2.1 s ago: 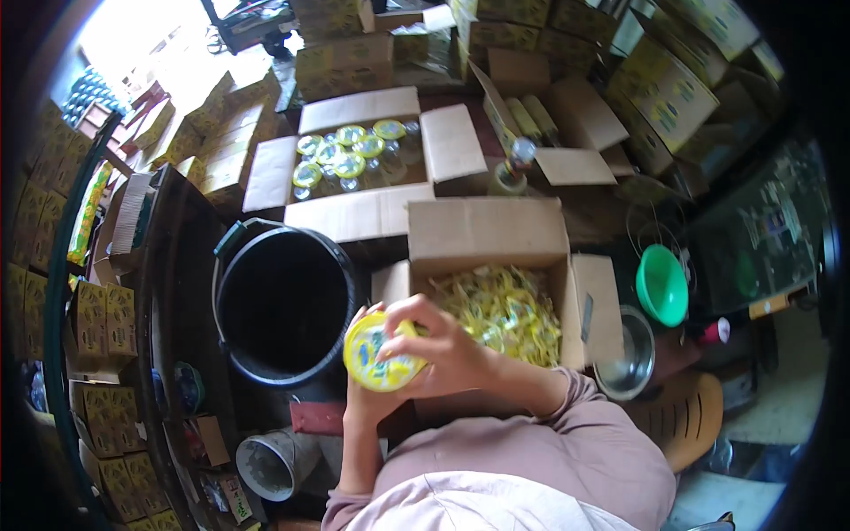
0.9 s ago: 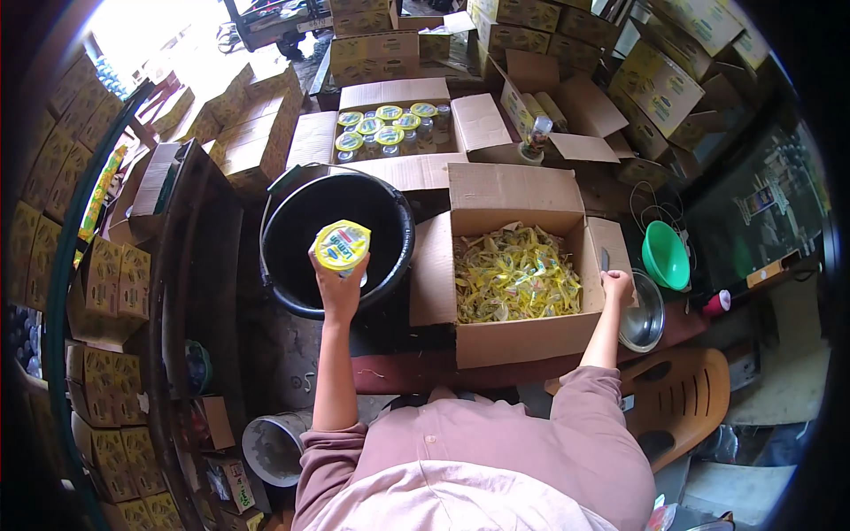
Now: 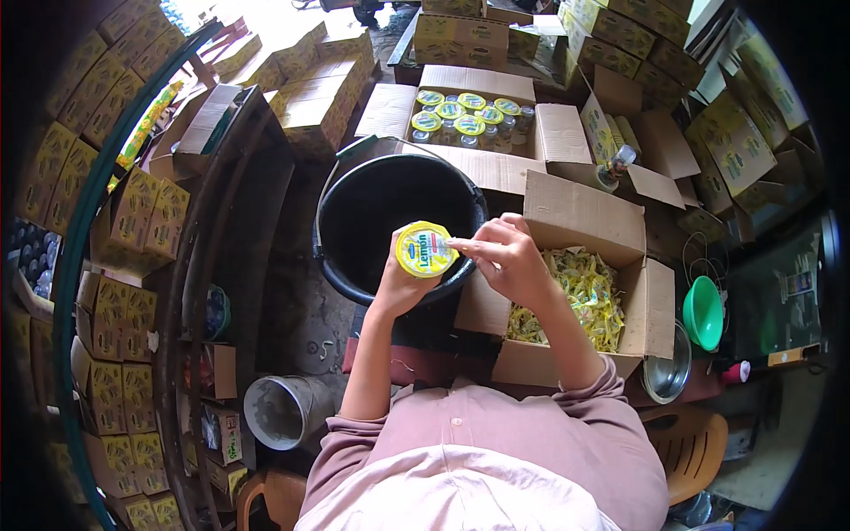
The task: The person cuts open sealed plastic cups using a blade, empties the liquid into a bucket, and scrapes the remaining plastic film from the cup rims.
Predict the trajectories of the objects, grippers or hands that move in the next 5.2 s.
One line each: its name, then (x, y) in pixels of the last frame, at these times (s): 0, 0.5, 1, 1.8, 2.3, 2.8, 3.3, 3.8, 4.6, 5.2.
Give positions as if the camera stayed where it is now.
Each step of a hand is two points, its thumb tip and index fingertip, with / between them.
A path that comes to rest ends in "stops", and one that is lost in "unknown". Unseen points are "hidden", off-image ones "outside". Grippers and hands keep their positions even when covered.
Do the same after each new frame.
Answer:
clear plastic cup with yellow seal: (425, 252) (425, 253) (427, 254) (413, 245) (413, 245) (415, 244) (414, 234) (376, 235) (359, 205) (372, 166)
flat metal cutter blade: hidden hidden hidden (455, 205) (413, 235) (412, 243) (422, 238) (455, 242) (479, 250) (395, 268)
left hand: (444, 271)/(422, 229) (451, 273)/(425, 231) (452, 272)/(424, 230) (437, 261)/(401, 224) (436, 257)/(395, 225) (436, 257)/(397, 225) (431, 246)/(402, 211) (400, 240)/(406, 207) (381, 229)/(398, 204) (390, 205)/(416, 188)
right hand: (476, 253)/(455, 244) (464, 252)/(437, 251) (469, 256)/(438, 255) (487, 225)/(470, 208) (440, 256)/(425, 237) (439, 264)/(427, 248) (445, 247)/(431, 238) (473, 257)/(461, 232) (495, 269)/(503, 227) (408, 268)/(410, 218)

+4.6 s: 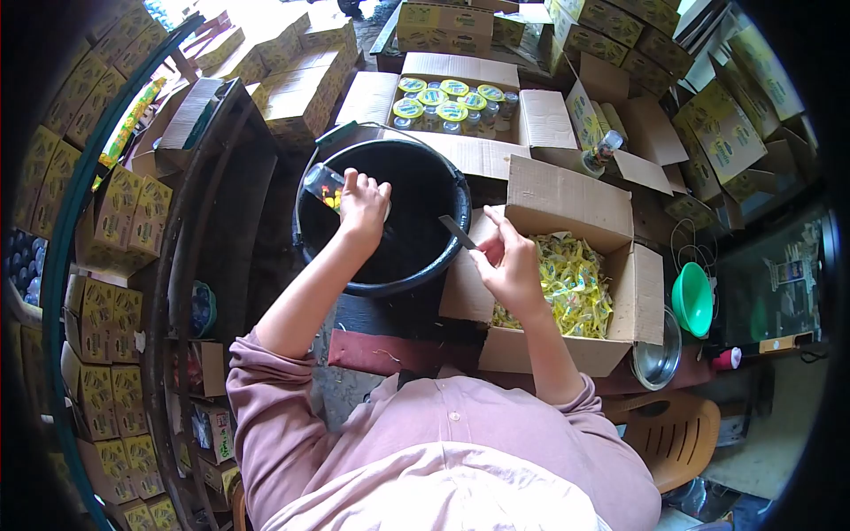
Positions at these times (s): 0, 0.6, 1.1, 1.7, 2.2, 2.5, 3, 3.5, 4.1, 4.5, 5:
clear plastic cup with yellow seal: (339, 192) (351, 152) (355, 163) (336, 178) (341, 211) (344, 253) (362, 263) (392, 215) (367, 245) (367, 245) (387, 184)
flat metal cutter blade: (460, 234) (375, 254) (380, 255) (393, 271) (435, 221) (457, 214) (479, 208) (493, 211) (441, 226) (464, 228) (472, 197)
left hand: (361, 216)/(378, 190) (369, 191)/(395, 173) (369, 202)/(401, 187) (345, 209)/(378, 191) (357, 232)/(365, 209) (362, 268)/(357, 249) (373, 284)/(359, 258) (400, 240)/(386, 210) (381, 256)/(368, 232) (382, 263)/(368, 241) (395, 211)/(382, 176)
right hand: (477, 254)/(485, 211) (389, 255)/(390, 204) (396, 256)/(396, 205) (408, 268)/(404, 227) (450, 237)/(452, 204) (472, 239)/(477, 204) (489, 234)/(497, 205) (495, 238)/(504, 216) (459, 255)/(457, 221) (477, 253)/(476, 225) (472, 227)/(476, 204)

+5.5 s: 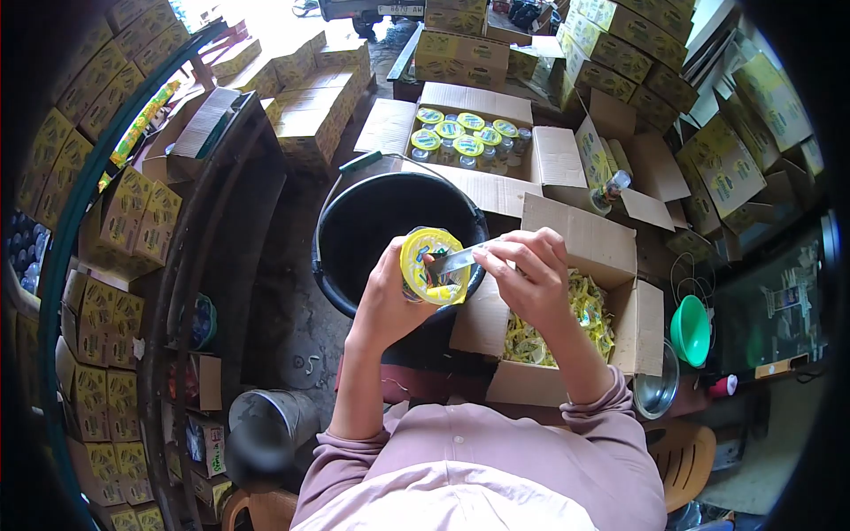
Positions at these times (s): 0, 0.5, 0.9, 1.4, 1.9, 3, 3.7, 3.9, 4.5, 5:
clear plastic cup with yellow seal: (430, 269) (439, 277) (449, 281) (467, 331) (545, 374) (593, 367) (598, 324) (585, 322) (586, 319) (579, 313)
flat metal cutter blade: (456, 260) (461, 267) (464, 276) (497, 315) (576, 360) (623, 345) (627, 322) (624, 321) (619, 309) (619, 301)
left hand: (447, 289)/(423, 240) (457, 299)/(441, 250) (462, 309)/(457, 263) (483, 363)/(488, 326) (550, 405)/(560, 373) (593, 400)/(605, 377) (601, 351)/(593, 296) (592, 336)/(580, 298) (598, 337)/(588, 301) (585, 337)/(577, 300)
right hand: (494, 266)/(484, 254) (492, 273)/(484, 261) (494, 273)/(479, 249) (508, 312)/(505, 290) (579, 359)/(593, 334) (619, 351)/(637, 329) (629, 319)/(646, 296) (624, 319)/(641, 296) (616, 315)/(630, 291) (616, 314)/(627, 283)

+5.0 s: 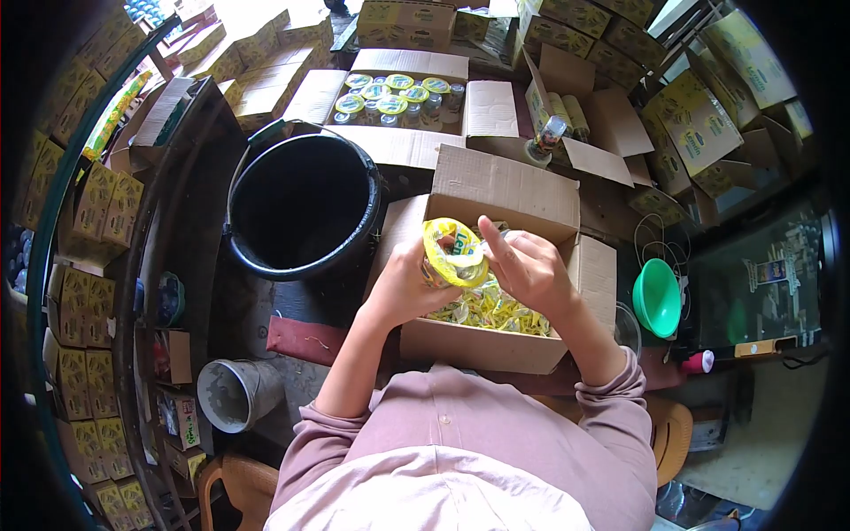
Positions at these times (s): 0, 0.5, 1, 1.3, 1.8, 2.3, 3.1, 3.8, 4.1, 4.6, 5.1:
clear plastic cup with yellow seal: (452, 258) (457, 265) (461, 278) (465, 291) (470, 272) (471, 276) (474, 318) (495, 311) (520, 301) (487, 283) (475, 273)
flat metal cutter blade: (487, 239) (491, 244) (499, 255) (509, 247) (515, 245) (512, 248) (521, 261) (518, 279) (542, 268) (531, 254) hidden
left hand: (461, 286)/(451, 243) (466, 296)/(461, 252) (467, 310)/(478, 270) (474, 327)/(490, 281) (476, 297)/(467, 233) (478, 308)/(480, 261) (467, 347)/(500, 336) (458, 298)/(502, 329) (491, 281)/(551, 310) (470, 249)/(519, 282) (472, 305)/(477, 242)
right hand: (496, 258)/(484, 214) (497, 254)/(486, 221) (499, 266)/(494, 233) (503, 266)/(499, 230) (509, 255)/(502, 217) (509, 259)/(502, 226) (512, 288)/(507, 257) (521, 283)/(526, 253) (548, 269)/(560, 233) (549, 251)/(547, 240) (569, 279)/(553, 247)

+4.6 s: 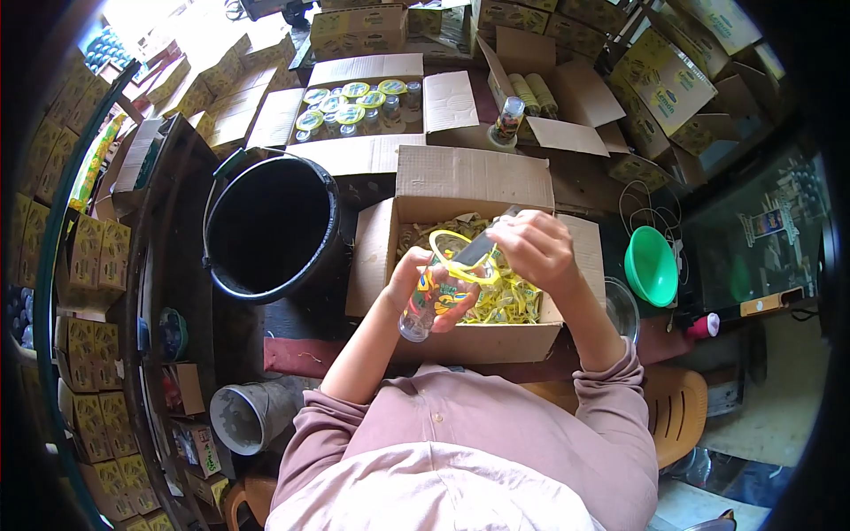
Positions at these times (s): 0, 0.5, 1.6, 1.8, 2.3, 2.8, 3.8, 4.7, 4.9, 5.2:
clear plastic cup with yellow seal: (442, 281) (430, 273) (281, 234) (281, 233) (263, 213) (268, 220) (369, 280) (387, 291) (383, 284) (388, 280)
flat metal cutter blade: (481, 246) hidden (504, 253) (501, 257) (508, 264) (522, 272) (440, 260) (444, 264) (433, 265) (441, 262)
left hand: (418, 251)/(477, 275) (431, 305)/(426, 241) (265, 238)/(276, 219) (267, 236)/(277, 219) (248, 218)/(260, 197) (254, 228)/(259, 213) (416, 296)/(357, 252) (430, 317)/(381, 256) (419, 315)/(378, 244) (427, 312)/(384, 240)
right hand: (502, 240)/(494, 229) (542, 263)/(519, 232) (507, 274)/(510, 255) (504, 279)/(506, 259) (510, 286)/(511, 268) (522, 294)/(527, 279) (441, 277)/(443, 266) (442, 282)/(448, 272) stops

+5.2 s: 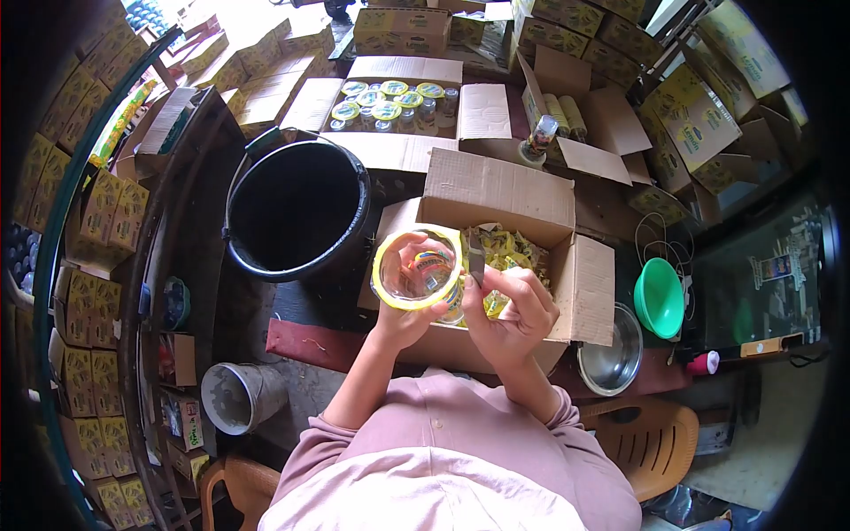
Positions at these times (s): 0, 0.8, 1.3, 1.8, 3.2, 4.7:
clear plastic cup with yellow seal: (420, 269) (429, 276) (435, 277) (437, 274) (441, 264) (450, 280)
flat metal cutter blade: (475, 258) (477, 248) (487, 253) (490, 254) (493, 260) (494, 250)
left hand: (454, 305)/(420, 230) (469, 319)/(424, 240) (470, 325)/(431, 245) (475, 321)/(437, 243) (464, 309)/(442, 236) (470, 320)/(452, 249)
right hand: (470, 279)/(482, 270) (471, 271)/(479, 263) (481, 274)/(491, 270) (481, 276)/(492, 273) (488, 281)/(498, 278) (494, 275)/(502, 261)

